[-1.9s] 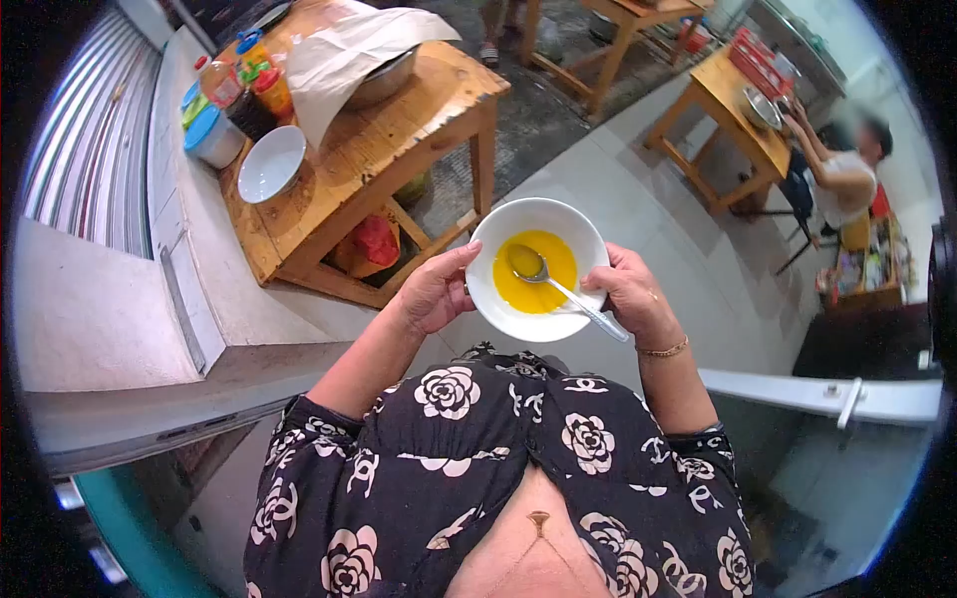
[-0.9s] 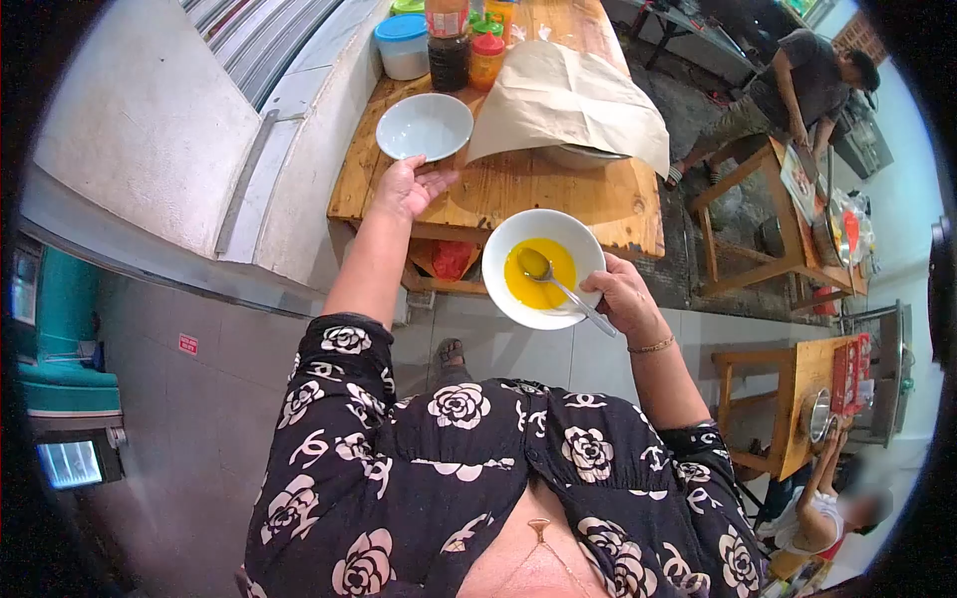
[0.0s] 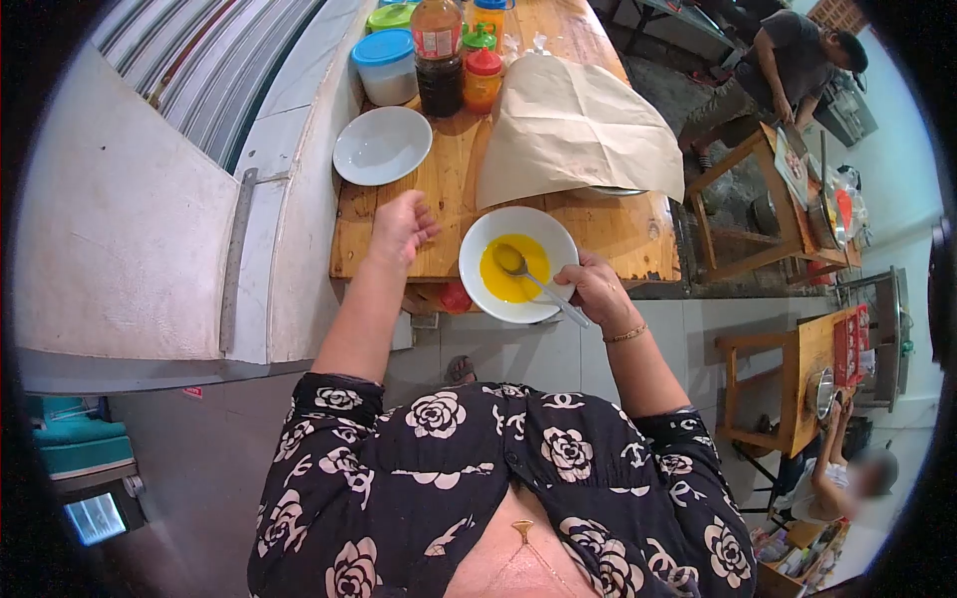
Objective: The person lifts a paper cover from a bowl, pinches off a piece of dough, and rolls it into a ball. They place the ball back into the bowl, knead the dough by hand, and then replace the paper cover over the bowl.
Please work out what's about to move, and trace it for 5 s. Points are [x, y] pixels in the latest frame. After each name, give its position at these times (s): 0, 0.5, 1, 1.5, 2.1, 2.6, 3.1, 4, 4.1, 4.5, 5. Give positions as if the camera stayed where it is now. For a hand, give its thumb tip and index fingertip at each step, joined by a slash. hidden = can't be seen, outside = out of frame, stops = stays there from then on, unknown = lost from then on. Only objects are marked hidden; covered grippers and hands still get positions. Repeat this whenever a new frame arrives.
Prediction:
white bowl of melted butter with spoon: [517, 265] [512, 240] [487, 207] [470, 179] [478, 180] stops
sheet of brown paper: [579, 132] [579, 132] [579, 132] [579, 132] [587, 117] [576, 112] [569, 116] [581, 133] [585, 134] [596, 138] [686, 114]
left hand: [415, 189]/[421, 198] [468, 150]/[455, 160] [456, 187]/[443, 178] [443, 233]/[435, 221] [468, 239]/[462, 231] [460, 167]/[477, 173] [468, 148]/[468, 155] [442, 125]/[441, 120] [451, 127]/[451, 120] [449, 111]/[446, 101] outside
right hand: [562, 278]/[553, 267] [553, 252]/[548, 242] [522, 216]/[520, 211] [511, 181]/[510, 180] [532, 150]/[523, 154] [534, 129]/[516, 131] [565, 152]/[544, 153] [698, 205]/[691, 198] [713, 217]/[706, 214] [676, 213]/[666, 210] [715, 235]/[708, 222]

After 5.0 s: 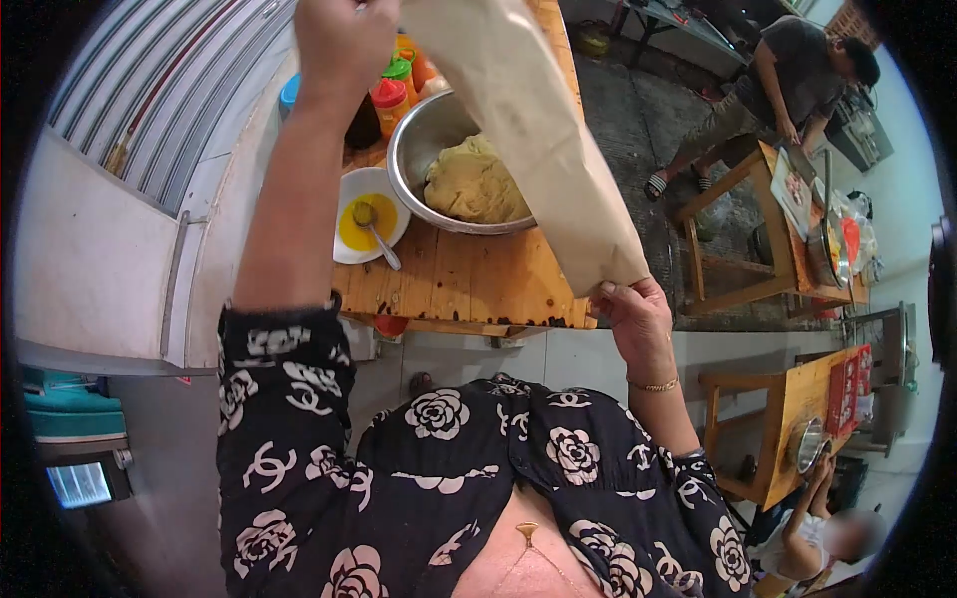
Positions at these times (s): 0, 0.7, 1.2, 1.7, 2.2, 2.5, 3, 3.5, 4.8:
sheet of brown paper: [535, 135] [509, 184] [453, 174] [480, 178] [509, 77] [503, 85] [484, 92] [476, 91] [500, 72]
left hand: outside [396, 137]/[381, 134] [377, 190]/[375, 187] [395, 203]/[390, 193] [364, 65]/[377, 58] [358, 98]/[374, 83] [392, 82]/[412, 66] [396, 71]/[422, 66] [396, 67]/[422, 61]
right hand: [607, 286]/[604, 268] [459, 277]/[444, 298] [406, 291]/[393, 297] [579, 209]/[568, 222] [651, 63]/[627, 72] [677, 119]/[613, 96] [448, 201]/[460, 139] [444, 190]/[447, 175] [490, 161]/[478, 136]

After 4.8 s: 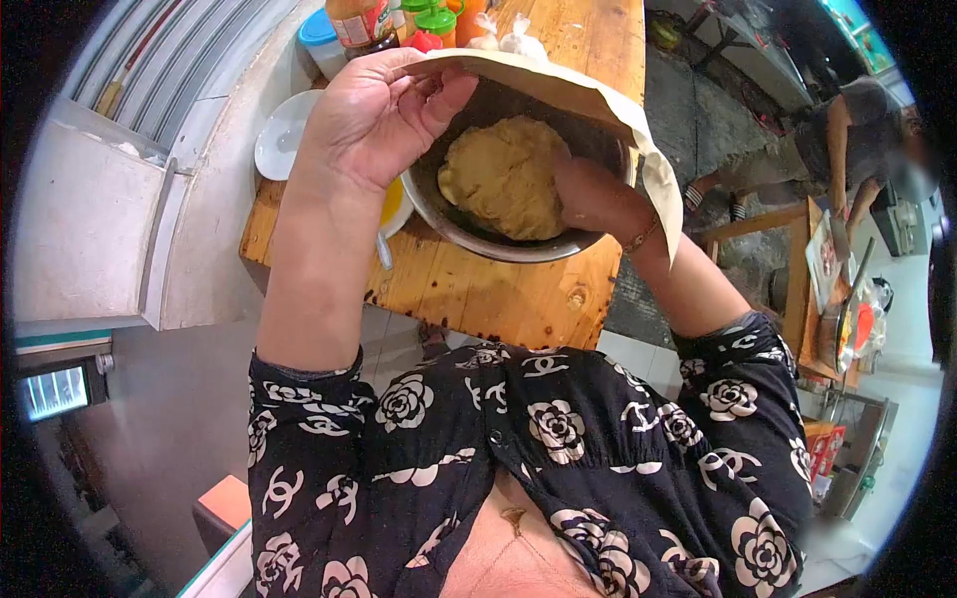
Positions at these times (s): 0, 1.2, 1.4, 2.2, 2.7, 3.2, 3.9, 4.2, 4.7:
sheet of brown paper: [561, 82] [532, 83] [537, 86] [523, 101] [514, 145] [562, 178] [810, 11] [595, 2] [597, 24]
large lump of yellow dough: [505, 178] [494, 168] [494, 168] [492, 181] hidden hidden [521, 191] stops
left hand: [415, 39]/[455, 35] [402, 60]/[430, 53] [410, 64]/[439, 57] [408, 91]/[441, 80] [407, 136]/[430, 121] [452, 190]/[450, 154] [466, 275]/[458, 242] [434, 319]/[426, 292] [457, 268]/[450, 257]
right hand: [520, 174]/[513, 134] [488, 227]/[487, 153] [487, 192]/[490, 160] [469, 182]/[455, 169] [619, 265]/[546, 195] [664, 251]/[661, 208] outside [604, 40]/[603, 33] [572, 72]/[571, 68]

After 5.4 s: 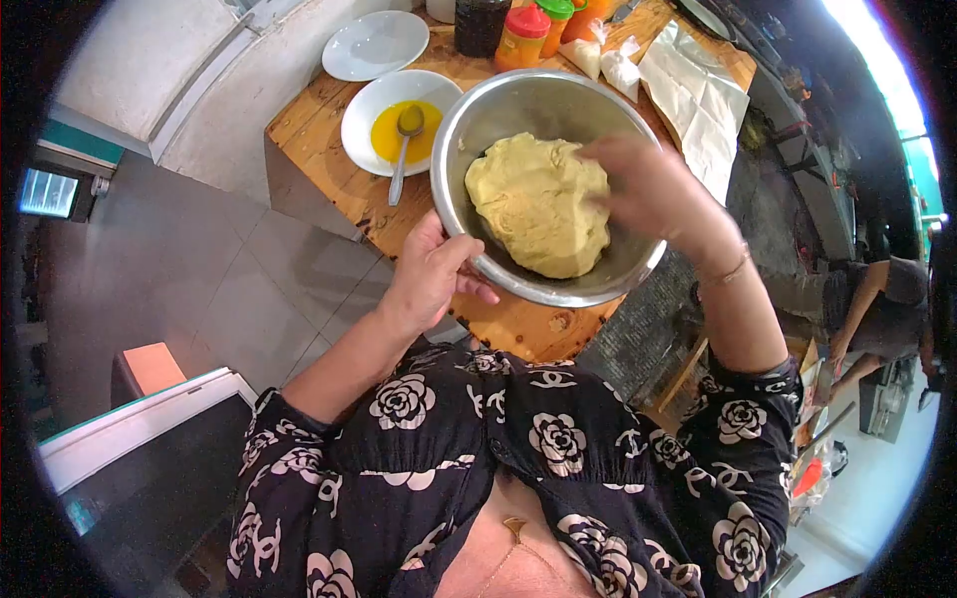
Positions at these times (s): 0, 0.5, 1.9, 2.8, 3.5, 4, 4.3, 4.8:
steel mixing bowl: [550, 187] [536, 221] [595, 217] [601, 218] [588, 208] [565, 195] [552, 191] [596, 204]
large lump of yellow dough: [538, 203] [511, 232] [574, 223] [577, 223] [570, 215] [559, 205] [556, 203] [629, 243]
small piece of dough: hidden hidden hidden hidden hidden [602, 198] [623, 184] [505, 177]
left hand: [478, 241]/[482, 221] [442, 254]/[452, 239] [513, 241]/[523, 223] [514, 235]/[523, 221] [495, 218]/[509, 202] [468, 189]/[481, 180] [455, 179]/[467, 174] [517, 101]/[554, 143]
right hand: [594, 204]/[588, 150] [555, 243]/[552, 225] [609, 262]/[616, 231] [595, 230]/[602, 215] [591, 227]/[599, 220] [601, 208]/[603, 196] [627, 191]/[628, 168] [517, 197]/[525, 166]

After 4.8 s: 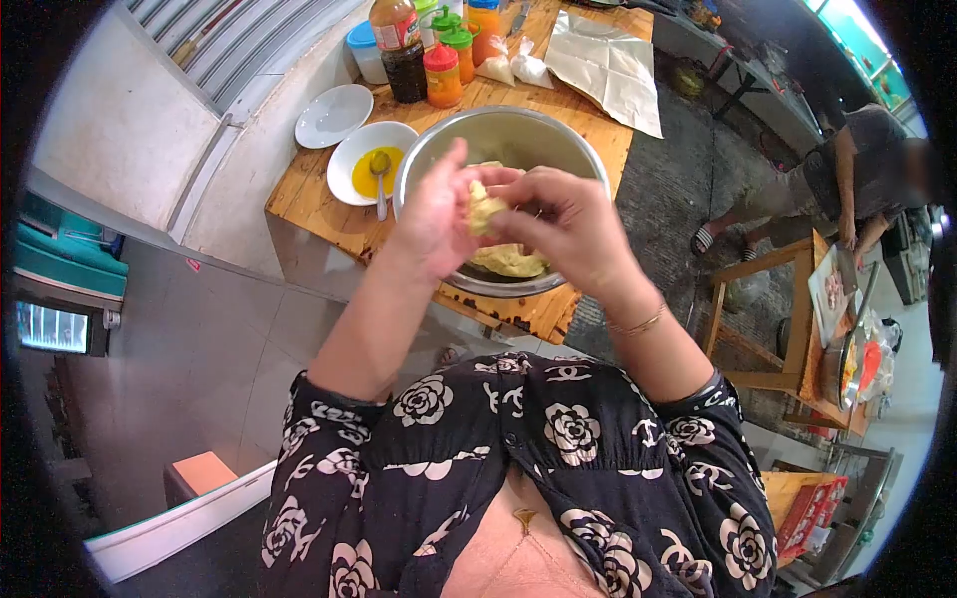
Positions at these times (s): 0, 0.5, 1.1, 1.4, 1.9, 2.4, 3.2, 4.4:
left hand: [472, 145]/[514, 168] [461, 144]/[506, 132] [474, 132]/[530, 133] [491, 123]/[554, 139] [516, 120]/[576, 141] [553, 153]/[600, 176] [550, 157]/[609, 179] [535, 169]/[573, 184]
right hand: [498, 223]/[495, 196] [446, 175]/[463, 132] [480, 206]/[493, 138] [450, 210]/[464, 135] [529, 166]/[548, 117] [547, 137]/[563, 96] [508, 165]/[549, 105] [551, 212]/[571, 160]

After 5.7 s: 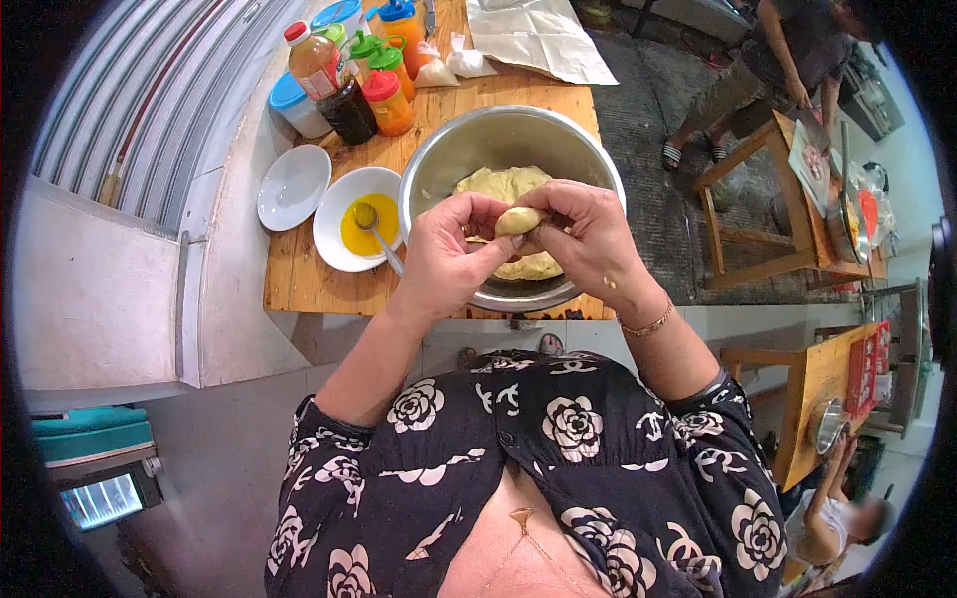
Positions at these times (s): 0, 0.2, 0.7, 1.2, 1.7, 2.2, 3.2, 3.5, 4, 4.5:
small piece of dough: [517, 221] [506, 219] [517, 227] [502, 216] [524, 206] [518, 197] [531, 225] [540, 224] [529, 221] [518, 229]
left hand: [518, 236]/[514, 214] [498, 222]/[494, 206] [509, 237]/[512, 231] [500, 220]/[498, 203] [523, 216]/[518, 189] [520, 200]/[511, 181] [523, 238]/[535, 232] [522, 233]/[533, 227] [510, 236]/[518, 226] [508, 238]/[515, 230]
right hand: [528, 227]/[520, 214] [534, 220]/[521, 204] [524, 238]/[530, 217] [512, 229]/[514, 215] [532, 215]/[534, 195] [535, 194]/[531, 172] [540, 231]/[544, 216] [544, 234]/[529, 201] [530, 233]/[533, 220] [526, 243]/[519, 207]

